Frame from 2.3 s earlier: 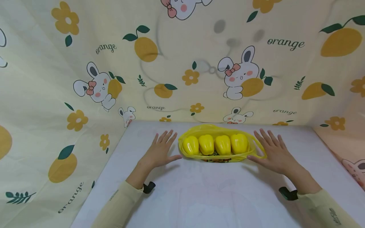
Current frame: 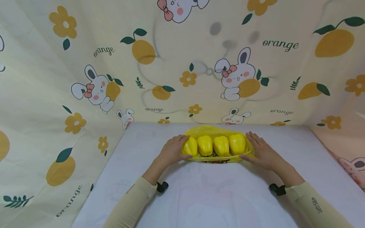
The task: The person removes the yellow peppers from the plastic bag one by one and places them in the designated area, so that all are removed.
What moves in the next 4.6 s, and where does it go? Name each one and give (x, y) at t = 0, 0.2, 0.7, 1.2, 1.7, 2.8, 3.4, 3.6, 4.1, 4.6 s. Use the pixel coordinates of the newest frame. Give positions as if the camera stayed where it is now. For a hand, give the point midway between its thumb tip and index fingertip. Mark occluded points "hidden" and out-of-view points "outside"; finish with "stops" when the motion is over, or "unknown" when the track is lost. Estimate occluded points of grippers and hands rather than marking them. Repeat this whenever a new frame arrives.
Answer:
yellow bell pepper: hidden (190, 147) (190, 147) (190, 146) (190, 145) (190, 143) (188, 141) (186, 140) (180, 138) (173, 139)

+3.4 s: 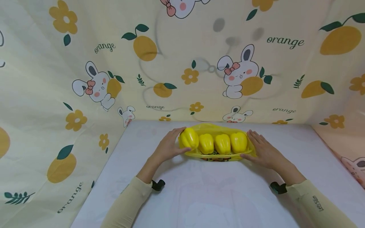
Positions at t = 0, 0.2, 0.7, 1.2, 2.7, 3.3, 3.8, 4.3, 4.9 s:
yellow bell pepper: (189, 139) (187, 138) (181, 136) (174, 137) (169, 141) stops
left hand: (192, 139) (190, 138) (184, 137) (177, 137) (172, 141) (172, 142) (172, 142) (178, 138) (188, 137)

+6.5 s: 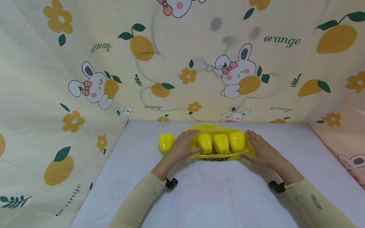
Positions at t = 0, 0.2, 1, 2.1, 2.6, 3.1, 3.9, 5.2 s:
yellow bell pepper: (205, 143) (205, 143) (205, 143) (204, 143) (203, 141) (199, 140) (185, 139) (162, 137)
left hand: (205, 140) (206, 141) (207, 142) (207, 142) (205, 141) (201, 141) (187, 140) (163, 138)

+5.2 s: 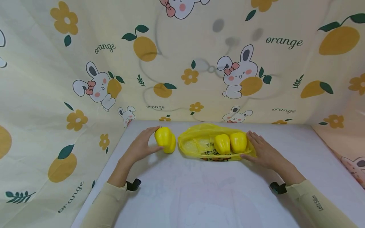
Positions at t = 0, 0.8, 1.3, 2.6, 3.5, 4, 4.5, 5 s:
yellow bell pepper: (163, 137) (153, 135) (151, 138) (153, 140) stops
left hand: (165, 138) (154, 136) (153, 138) (155, 141) (155, 141) (158, 138) (167, 135) (179, 136)

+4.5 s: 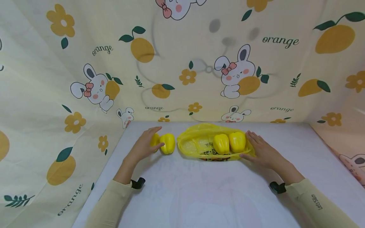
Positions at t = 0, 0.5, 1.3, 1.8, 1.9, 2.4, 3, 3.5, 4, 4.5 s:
left hand: (166, 136) (178, 137) (196, 138) (205, 140) (206, 140) (213, 142) (219, 143) (221, 143) stops

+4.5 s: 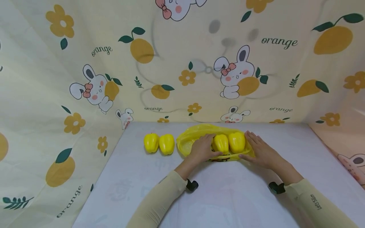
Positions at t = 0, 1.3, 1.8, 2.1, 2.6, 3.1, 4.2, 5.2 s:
yellow bell pepper: (221, 144) (211, 142) (203, 141) (199, 140) (191, 138) (182, 137) (162, 135) (146, 134)
left hand: (222, 144) (212, 142) (204, 141) (199, 141) (191, 140) (182, 139) (162, 136) (146, 135)

